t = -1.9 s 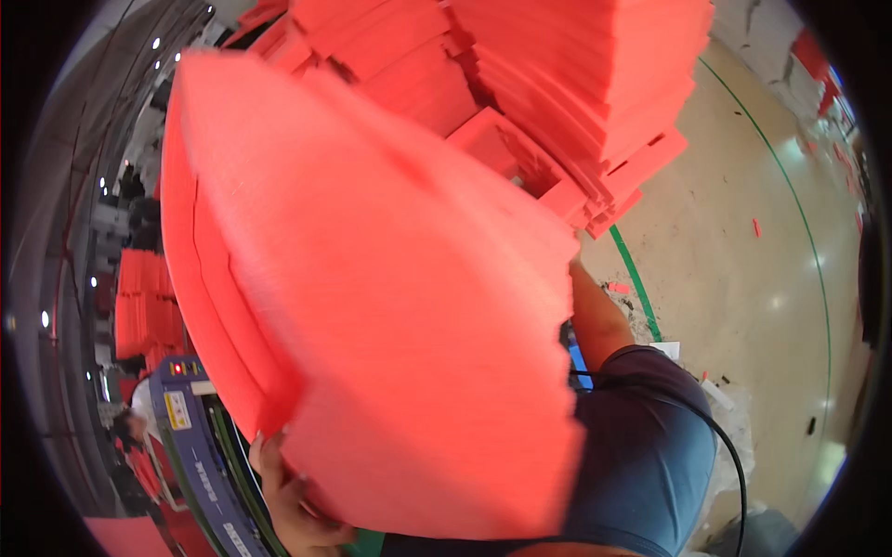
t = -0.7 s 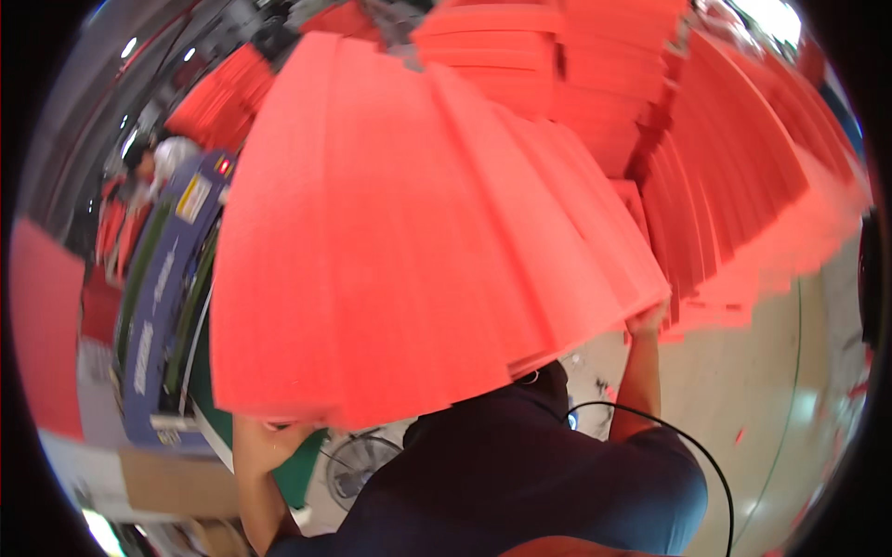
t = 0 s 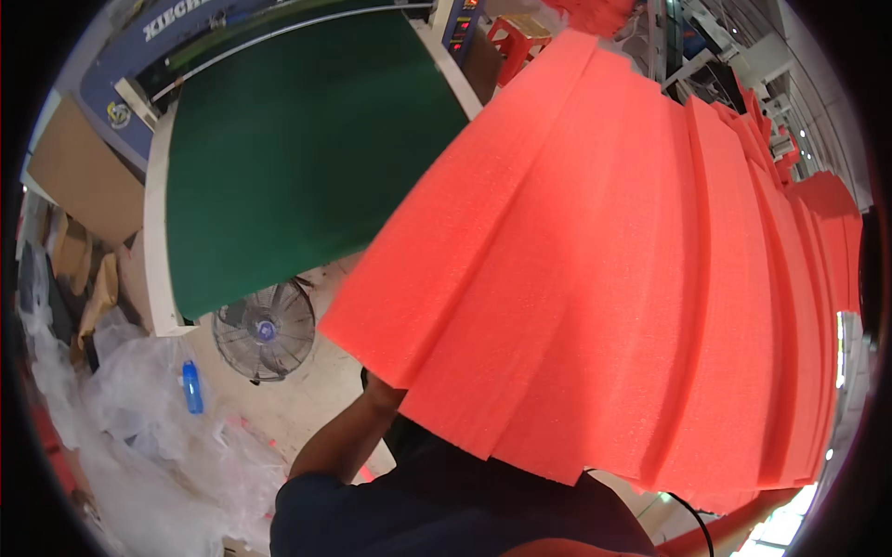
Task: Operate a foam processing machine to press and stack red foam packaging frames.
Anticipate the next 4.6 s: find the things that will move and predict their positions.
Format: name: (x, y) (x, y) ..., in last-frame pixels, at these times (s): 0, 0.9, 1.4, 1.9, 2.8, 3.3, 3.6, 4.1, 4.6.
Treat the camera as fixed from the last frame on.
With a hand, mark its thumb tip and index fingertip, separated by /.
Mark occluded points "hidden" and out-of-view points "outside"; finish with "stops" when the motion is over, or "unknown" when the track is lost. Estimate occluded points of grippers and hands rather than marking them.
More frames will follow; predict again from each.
stack of red foam frames: (599, 285) (580, 366) (552, 373) (454, 329) (419, 315) (424, 318) (417, 326) (426, 369) (463, 360)
red foam frame: hidden hidden hidden hidden hidden (460, 311) (443, 315) (426, 343) (445, 331)
left hand: (448, 321)/(409, 319) (448, 357)/(472, 344) (426, 324)/(448, 316) (370, 317)/(382, 307) (367, 333)/(376, 322) (367, 349)/(377, 338) (377, 342)/(389, 329) (345, 375)/(331, 356) (398, 398)/(366, 376)
right hand: (756, 365)/(747, 338) (771, 417)/(785, 387) (760, 422)/(788, 394) (538, 367)/(564, 331) (403, 333)/(400, 277) (368, 368)/(363, 323) (352, 371)/(342, 331) (450, 334)/(461, 310) (506, 337)/(533, 322)

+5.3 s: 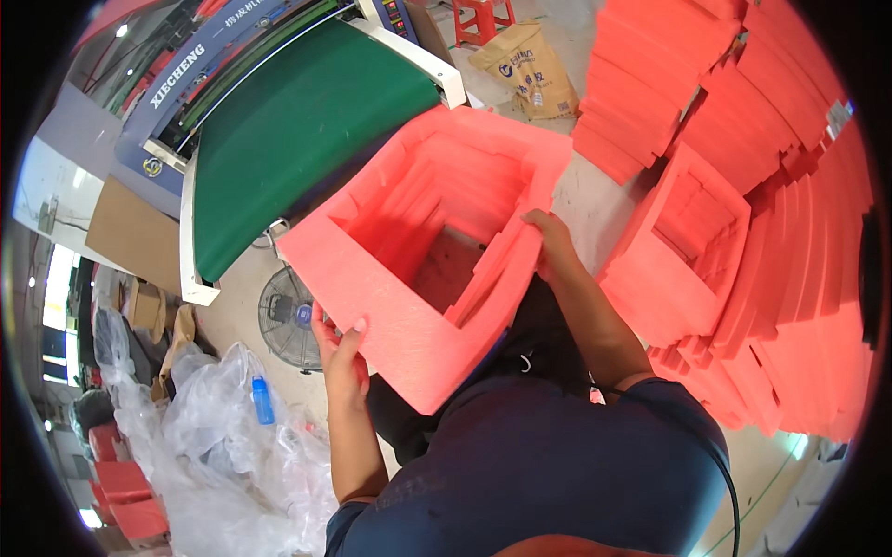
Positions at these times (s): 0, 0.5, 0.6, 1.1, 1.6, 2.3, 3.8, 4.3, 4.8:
red foam frame: (429, 248) (443, 242) (444, 246) (356, 280) (358, 303) (256, 172) (330, 201) (398, 181) (404, 147)
left hand: (361, 323)/(330, 293) (312, 324)/(325, 291) (288, 331)/(315, 293) (229, 306)/(229, 276) (248, 272)/(244, 249) (252, 339)/(274, 326) (319, 360)/(321, 339) (380, 341)/(369, 316) (406, 318)/(374, 291)
right hand: (521, 214)/(518, 210) (563, 158)/(549, 159) (569, 164)/(553, 159) (560, 204)/(518, 213) (549, 163)/(527, 189) (504, 207)/(452, 211) (489, 259)/(499, 200) (559, 253)/(557, 219) (544, 232)/(546, 215)

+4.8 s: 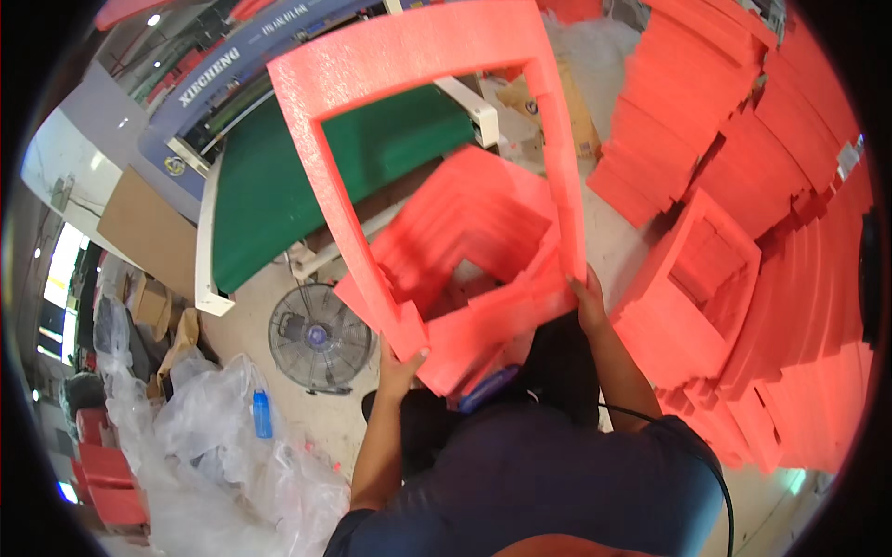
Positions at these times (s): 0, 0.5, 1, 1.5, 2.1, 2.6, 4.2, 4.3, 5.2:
stack of red foam frames: (460, 262) (460, 262) (460, 262) (460, 262) (460, 262) (450, 282) (480, 285) (479, 285) (485, 271)
red foam frame: (439, 181) (524, 190) (546, 172) (606, 170) (608, 197) (662, 243) (615, 291) (607, 288) (535, 299)
red foam frame: (457, 251) (457, 251) (457, 251) (457, 251) (457, 251) (449, 272) (474, 282) (473, 282) (484, 260)
blue plastic stool: (488, 387) (488, 387) (488, 387) (489, 430) (513, 440) (503, 413) stops
left hand: (428, 351)/(397, 321) (440, 348)/(420, 320) (428, 353)/(411, 337) (479, 427)/(481, 411) (474, 437)/(472, 431) (421, 366)/(431, 329) (503, 365)/(494, 333) (503, 365)/(492, 334) (523, 348)/(505, 316)
right hand: (568, 275)/(570, 258) (581, 300)/(585, 285) (599, 286)/(595, 278) (625, 279)/(611, 271) (623, 313)/(605, 300) (647, 356)/(632, 339) (630, 416)/(634, 397) (626, 414)/(631, 394) (630, 389)/(614, 372)

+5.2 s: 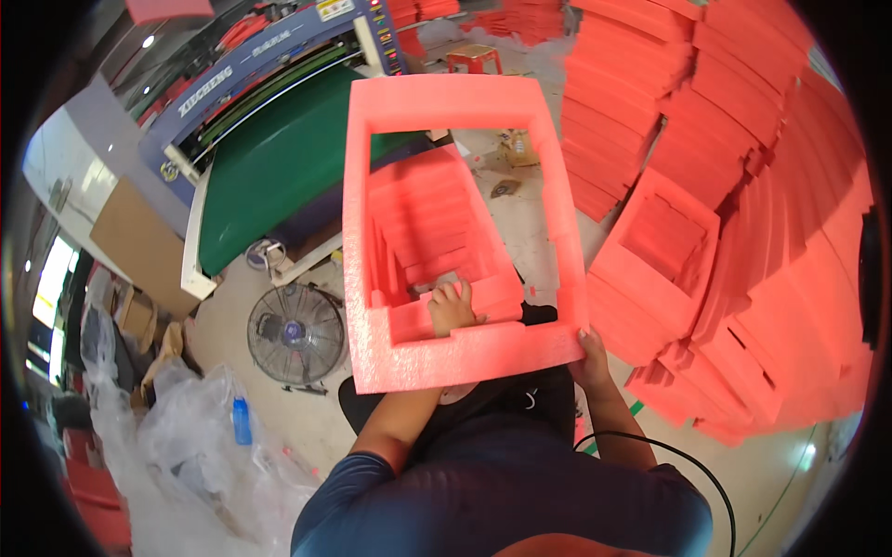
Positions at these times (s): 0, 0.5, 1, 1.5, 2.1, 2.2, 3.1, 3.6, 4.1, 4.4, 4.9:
stack of red foam frames: (439, 251) (430, 259) (430, 259) (430, 259) (430, 259) (430, 259) (430, 259) (430, 259) (420, 269) (388, 283) (383, 289)
red foam frame: (464, 234) (411, 181) (320, 152) (320, 138) (319, 110) (315, 109) (301, 108) (288, 104) stops
red foam frame: (435, 237) (425, 244) (425, 244) (425, 244) (425, 244) (425, 244) (425, 244) (425, 244) (416, 249) (378, 265) (372, 270)
left hand: (478, 314)/(456, 282) (305, 321)/(325, 300) (275, 227)/(285, 219) (274, 198)/(286, 200) (311, 177)/(285, 155) (310, 164)/(292, 141) (300, 138)/(283, 133) (356, 285)/(344, 283) (351, 324)/(377, 321) (334, 349)/(364, 341) (344, 348)/(342, 337)
right hand: (582, 329)/(565, 317) (548, 238)/(530, 237) (433, 138)/(426, 147) (436, 155)/(444, 147) (498, 268)/(517, 244) (491, 273)/(503, 247) (503, 284)/(507, 258) (504, 271)/(510, 259) (493, 272)/(494, 273) (457, 267)/(461, 268) (457, 261)/(469, 251)

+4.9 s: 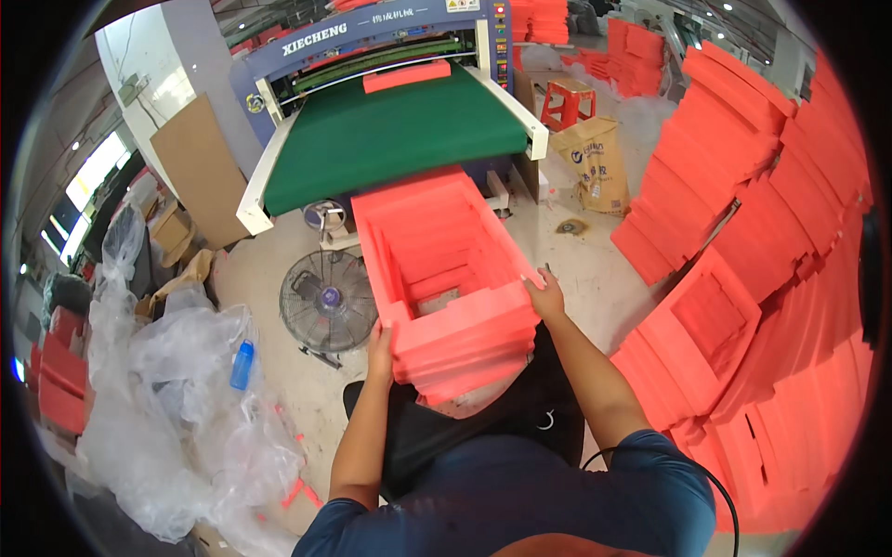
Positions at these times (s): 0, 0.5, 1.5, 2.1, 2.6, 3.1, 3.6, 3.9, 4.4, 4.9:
left hand: (393, 324)/(393, 313) (409, 333)/(396, 316) (376, 378)/(383, 388) (377, 394)/(383, 397) (360, 359)/(363, 364) (386, 411)/(380, 416) (366, 488)/(369, 503) (387, 510)/(398, 520) (412, 522)/(407, 533) (454, 425)/(442, 430)
right hand: (528, 280)/(541, 274) (535, 294)/(541, 287) (562, 368)/(568, 352) (426, 404)/(414, 395) (352, 399)/(339, 381) (375, 402)/(368, 395) (424, 461)/(444, 452) (425, 445)/(442, 442) (460, 444)/(469, 442) (590, 347)/(585, 350)

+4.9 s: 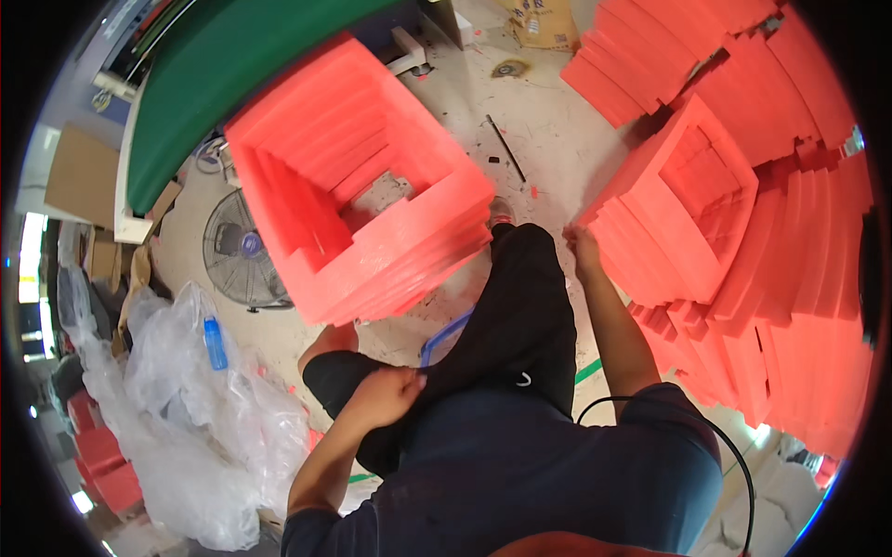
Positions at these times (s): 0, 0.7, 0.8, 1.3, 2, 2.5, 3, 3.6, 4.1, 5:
red foam frame: (348, 167) (348, 167) (348, 167) (348, 167) (348, 167) (348, 167) (348, 167) (348, 167) (348, 167) (416, 225)
left hand: (423, 381)/(413, 385) (485, 305)/(478, 316) (487, 291)/(483, 303) (558, 258)/(543, 251) (548, 243)/(535, 242) (551, 218)/(546, 202) (547, 232)/(542, 232) (506, 398)/(490, 390) (483, 356)/(473, 355) (404, 411)/(376, 377)
right hand: (573, 223)/(567, 226) (568, 253)/(554, 253) (562, 253)/(551, 255) (564, 224)/(560, 231) (565, 239)/(558, 246) (564, 231)/(569, 231) (571, 232)/(577, 237) (580, 381)/(591, 385) (584, 373)/(576, 372) (558, 355)/(577, 339)

